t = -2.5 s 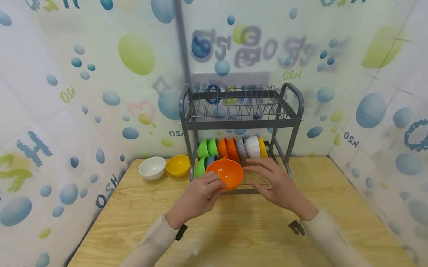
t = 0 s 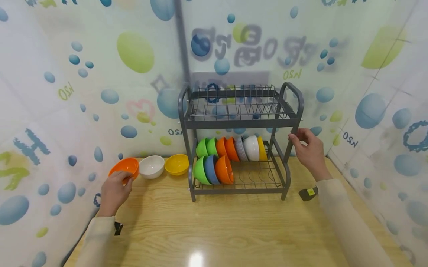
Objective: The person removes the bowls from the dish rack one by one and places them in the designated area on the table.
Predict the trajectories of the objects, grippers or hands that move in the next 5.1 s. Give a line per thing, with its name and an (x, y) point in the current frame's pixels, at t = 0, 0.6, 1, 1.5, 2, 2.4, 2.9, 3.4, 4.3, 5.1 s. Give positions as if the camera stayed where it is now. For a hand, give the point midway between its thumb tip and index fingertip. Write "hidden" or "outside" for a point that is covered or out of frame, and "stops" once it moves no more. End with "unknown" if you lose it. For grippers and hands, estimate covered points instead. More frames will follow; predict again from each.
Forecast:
orange bowl: (124, 169) (123, 179) (123, 180) (123, 181) (120, 184) stops
left hand: (128, 177) (127, 187) (129, 189) (130, 189) (135, 176) (142, 170) (153, 158) (166, 149) (183, 133) (185, 135)
right hand: (288, 133) (288, 133) (288, 134) (288, 134) (288, 134) (288, 134) (287, 134) (289, 136) (243, 161) (222, 176)

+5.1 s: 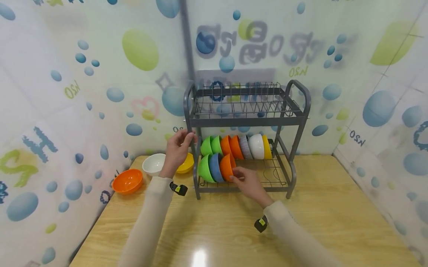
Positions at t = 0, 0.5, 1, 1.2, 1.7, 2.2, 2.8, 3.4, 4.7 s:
orange bowl: (227, 168) (228, 168) (230, 166) (231, 165) (237, 159) (243, 159) (246, 161) (244, 164) (233, 177)
left hand: (190, 134) (190, 134) (190, 134) (190, 134) (190, 134) (190, 134) (189, 135) (207, 159) (228, 194)
right hand: (227, 174) (227, 174) (234, 168) (235, 166) (240, 163) (247, 166) (253, 168) (250, 176) (241, 190)

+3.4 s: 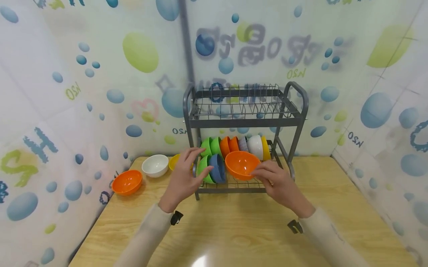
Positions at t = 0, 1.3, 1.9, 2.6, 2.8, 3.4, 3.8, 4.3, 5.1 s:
orange bowl: (243, 165) (233, 178) (215, 170) (186, 164) (181, 164) (154, 162) (137, 165) (127, 174) (127, 178)
left hand: (206, 159) (227, 194) (209, 186) (182, 179) (176, 178) (153, 173) (137, 174) (129, 181) (131, 189)
right hand: (248, 177) (240, 190) (256, 166) (292, 140) stops

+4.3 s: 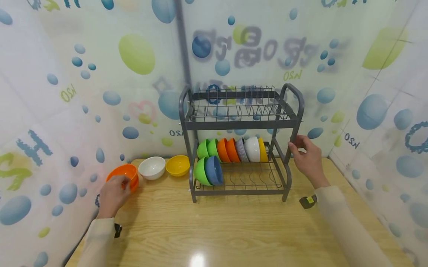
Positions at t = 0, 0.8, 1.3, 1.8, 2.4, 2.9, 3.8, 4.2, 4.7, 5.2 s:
left hand: (125, 184) (127, 191) (127, 186) (137, 176) (152, 169) (164, 159) (182, 136) (185, 137) stops
right hand: (288, 140) (288, 141) (288, 141) (288, 141) (288, 140) (290, 138) (247, 156) (226, 165) (212, 174) (209, 180)

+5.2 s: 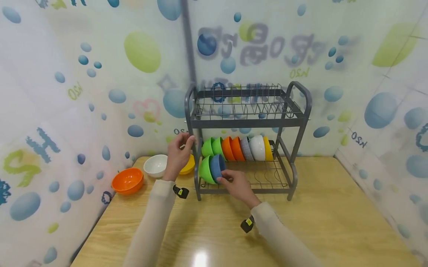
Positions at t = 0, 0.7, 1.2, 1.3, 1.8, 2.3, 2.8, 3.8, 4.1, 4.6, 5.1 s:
blue bowl: (218, 168) (221, 169) (222, 166) (223, 166) (231, 165) (234, 168) (236, 168) (232, 179) (232, 181) (227, 179) (215, 173)
left hand: (190, 137) (190, 137) (190, 137) (190, 137) (190, 137) (190, 137) (190, 146) (225, 195) (223, 198) (220, 198) (208, 193)
right hand: (214, 178) (222, 169) (225, 166) (227, 166) (234, 172) (238, 178) (242, 179) (245, 186) (244, 189) (237, 190) (252, 167)

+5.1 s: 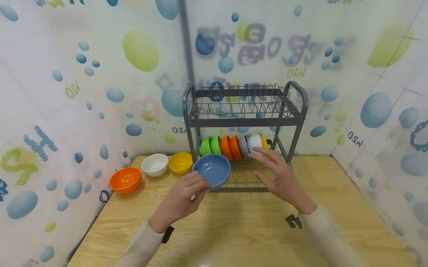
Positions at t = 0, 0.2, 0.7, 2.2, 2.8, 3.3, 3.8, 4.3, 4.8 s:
blue bowl: (212, 171) (203, 168) (180, 164) (161, 182) (161, 186) (163, 186) stops
left hand: (205, 191) (198, 189) (178, 184) (160, 195) (161, 200) (163, 196) (168, 184) (174, 167) (178, 154)
right hand: (249, 165) (262, 154) (290, 136) (293, 132) stops

